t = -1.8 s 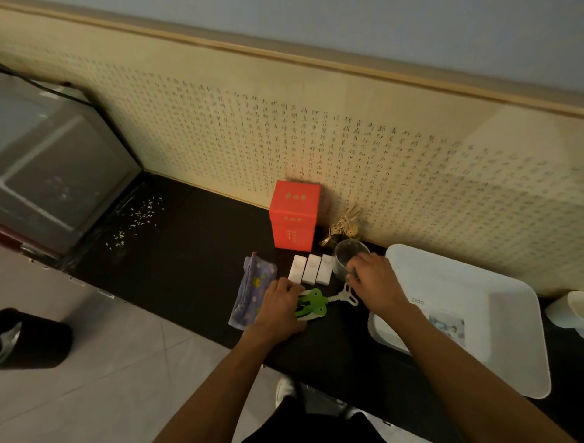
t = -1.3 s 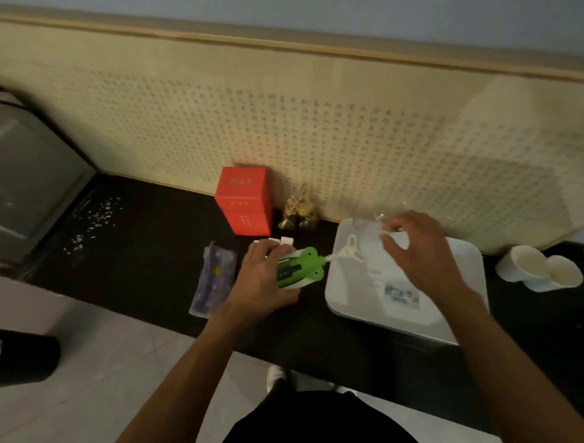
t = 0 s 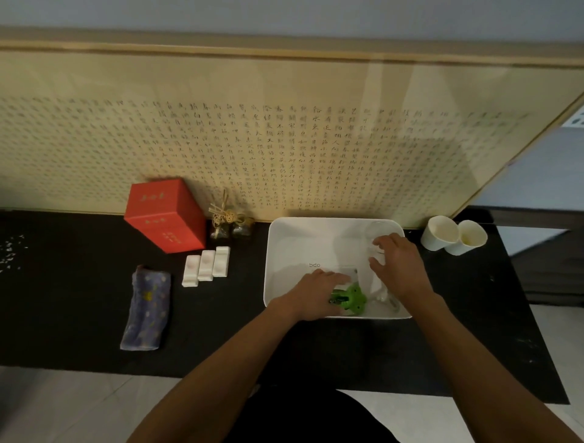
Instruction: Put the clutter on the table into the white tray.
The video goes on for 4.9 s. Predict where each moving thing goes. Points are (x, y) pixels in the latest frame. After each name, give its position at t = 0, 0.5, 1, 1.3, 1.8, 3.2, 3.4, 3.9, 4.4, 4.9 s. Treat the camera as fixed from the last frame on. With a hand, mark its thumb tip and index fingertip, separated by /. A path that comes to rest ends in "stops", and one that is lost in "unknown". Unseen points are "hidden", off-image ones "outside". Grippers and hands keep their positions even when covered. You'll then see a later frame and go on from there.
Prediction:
green and white frog-shaped gadget: (349, 299) (332, 299) stops
small white block: (191, 270) (191, 270) (199, 272) (206, 276) (204, 276) (328, 276) hidden hidden hidden (326, 273)
small white block: (206, 265) (206, 265) (209, 266) (216, 274) (214, 270) (340, 275) hidden hidden hidden (340, 273)
small white block: (221, 261) (221, 261) (222, 267) (230, 279) (232, 267) (350, 276) hidden hidden hidden (354, 274)
glass reed diffuser bottle: (220, 228) (220, 228) (220, 228) (220, 228) (220, 228) (220, 228) (220, 228) (222, 228) (236, 251) (277, 228)
glass reed diffuser bottle: (242, 227) (242, 227) (242, 227) (242, 227) (242, 227) (242, 227) (242, 227) (239, 225) (250, 239) (310, 222)
left hand: (345, 307)/(348, 277) (196, 287)/(195, 259) (205, 291)/(209, 247) (211, 292)/(221, 256) (215, 290)/(218, 261) (337, 284)/(339, 261) (298, 252)/(300, 237) (238, 248)/(211, 223) (243, 263)/(231, 246) (282, 239)/(269, 226)
right hand: (371, 261)/(375, 244) (229, 267)/(227, 240) (221, 279)/(217, 249) (230, 292)/(224, 261) (232, 285)/(225, 249) (343, 282)/(345, 257) (318, 267)/(321, 244) (240, 231)/(235, 210) (247, 237)/(247, 238) (314, 227)/(306, 213)

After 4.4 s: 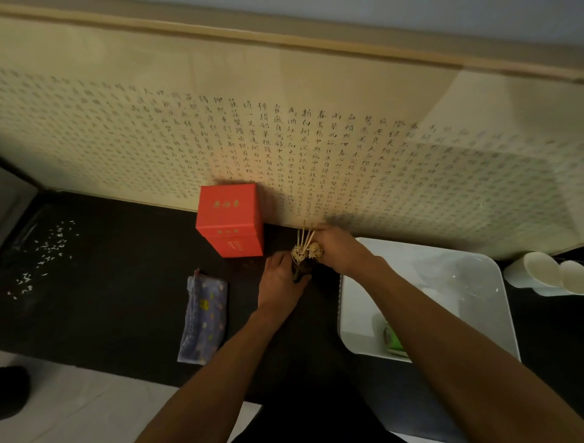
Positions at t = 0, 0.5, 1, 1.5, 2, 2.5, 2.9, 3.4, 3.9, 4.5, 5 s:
glass reed diffuser bottle: (298, 264) (358, 252) (397, 270) (398, 270) (402, 269) (402, 269) (402, 269) (402, 269) hidden hidden hidden
glass reed diffuser bottle: (315, 253) (397, 249) (417, 271) (430, 274) stops
red box with gold lettering: (230, 219) (230, 219) (230, 219) (230, 219) (230, 219) (230, 219) (236, 227) (278, 228) (395, 275) (374, 272) (375, 278)
left hand: (307, 280)/(294, 259) (366, 266)/(351, 249) (400, 280)/(395, 255) (397, 279)/(398, 259) (383, 282)/(382, 261) (242, 335)/(239, 318) (203, 324)/(206, 309) (236, 318)/(240, 302) (298, 331)/(304, 318) (311, 355)/(315, 343) (284, 383)/(287, 370)
right hand: (315, 252)/(315, 254) (405, 258)/(398, 241) (428, 267)/(417, 258) (457, 279)/(451, 255) (412, 310)/(410, 293) (247, 259)/(247, 209) (233, 253)/(236, 200) (268, 266)/(278, 205) (397, 328)/(422, 254) (395, 323)/(409, 256) (383, 359)/(379, 316)

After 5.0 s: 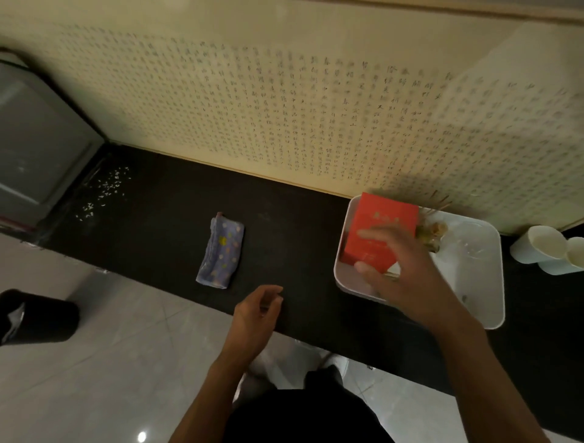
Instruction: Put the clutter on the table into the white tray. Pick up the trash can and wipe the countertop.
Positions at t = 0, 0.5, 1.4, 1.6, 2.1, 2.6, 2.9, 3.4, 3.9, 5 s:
black trash can: (36, 318) (36, 318) (36, 318) (36, 318) (36, 318) (47, 319) (53, 321) (18, 319) (14, 305) (97, 311)
left hand: (278, 301)/(282, 290) (22, 400)/(22, 387) outside outside outside outside outside/(3, 337) outside outside outside
right hand: (357, 266)/(359, 233) (105, 369)/(102, 358) outside outside outside outside outside outside outside (70, 266)/(78, 257)

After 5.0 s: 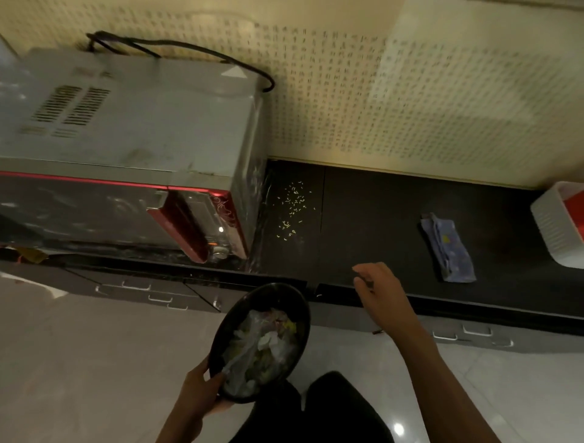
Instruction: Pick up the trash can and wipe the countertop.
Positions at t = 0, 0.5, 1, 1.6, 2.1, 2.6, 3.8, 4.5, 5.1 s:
purple patterned cloth: (448, 248) (452, 237) (405, 215) (326, 171) (304, 188) (309, 198) (301, 190) (277, 196) (289, 218)
black trash can: (259, 343) (262, 334) (270, 333) (269, 324) stops
left hand: (226, 371)/(219, 355) (247, 359)/(234, 349) (265, 362)/(250, 351) (265, 364)/(249, 349) (263, 363)/(246, 349) (264, 363)/(247, 350) stops
right hand: (357, 281)/(354, 272) (422, 245)/(438, 226) (388, 221)/(390, 204) (314, 169)/(306, 158) (301, 193)/(292, 188) (298, 205)/(285, 192) (285, 190)/(275, 178) (273, 204)/(265, 200) (277, 227)/(262, 219)

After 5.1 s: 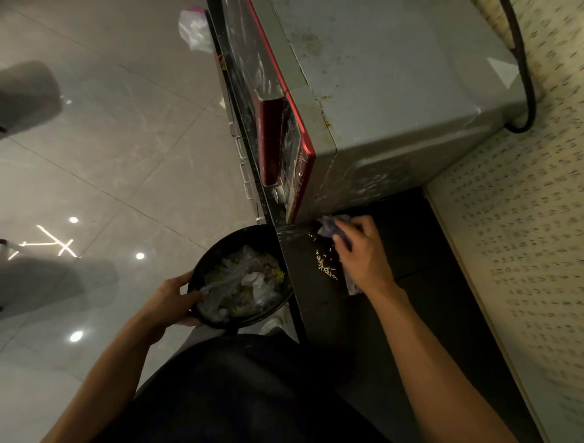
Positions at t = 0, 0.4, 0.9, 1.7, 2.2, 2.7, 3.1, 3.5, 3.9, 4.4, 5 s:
purple patterned cloth: (340, 247) (371, 255) (328, 255) (316, 266) (341, 254) (305, 236) (273, 256) (288, 264) (278, 265) (318, 270) (397, 233)
right hand: (336, 238)/(338, 219) (372, 246)/(375, 233) (327, 244)/(335, 234) (319, 243)/(324, 233) (355, 229)/(355, 220) (297, 242)/(304, 237) (272, 246)/(272, 234) (292, 244)/(293, 234) (277, 257)/(270, 238) (322, 252)/(327, 236) (409, 208)/(415, 202)

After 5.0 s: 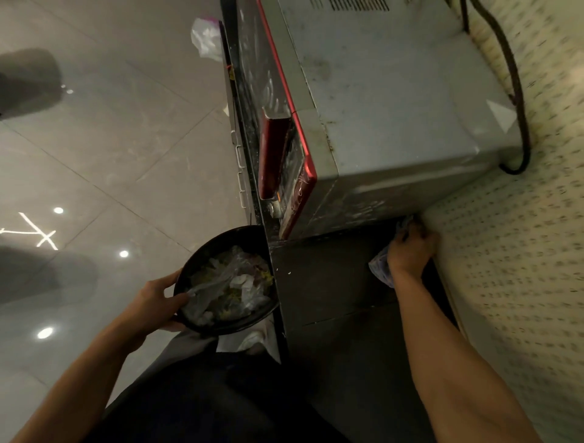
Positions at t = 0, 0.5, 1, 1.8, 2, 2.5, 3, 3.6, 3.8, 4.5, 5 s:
purple patterned cloth: (388, 258) (357, 258) (318, 251) (308, 266) (349, 260) (346, 260) (365, 240) (320, 247) (305, 250) (259, 266) (194, 193)
black trash can: (226, 280) (228, 279) (228, 281) (226, 281) (226, 281) (226, 281) (226, 282) (226, 283) (226, 283) (216, 275) (155, 213)
left hand: (186, 296)/(190, 269) (185, 295)/(190, 268) (188, 299)/(192, 271) (186, 301)/(190, 274) (185, 301)/(189, 273) (185, 301)/(188, 274) (186, 304)/(189, 274) (187, 305)/(190, 277) (186, 305)/(189, 277) (177, 292)/(180, 267) (106, 228)/(119, 215)
right hand: (402, 234)/(408, 228) (358, 245)/(364, 240) (311, 256)/(317, 248) (307, 272)/(311, 252) (349, 249)/(362, 234) (346, 265)/(347, 244) (350, 248)/(356, 234) (298, 255)/(307, 238) (283, 261)/(290, 241) (255, 287)/(242, 266) (196, 191)/(208, 159)

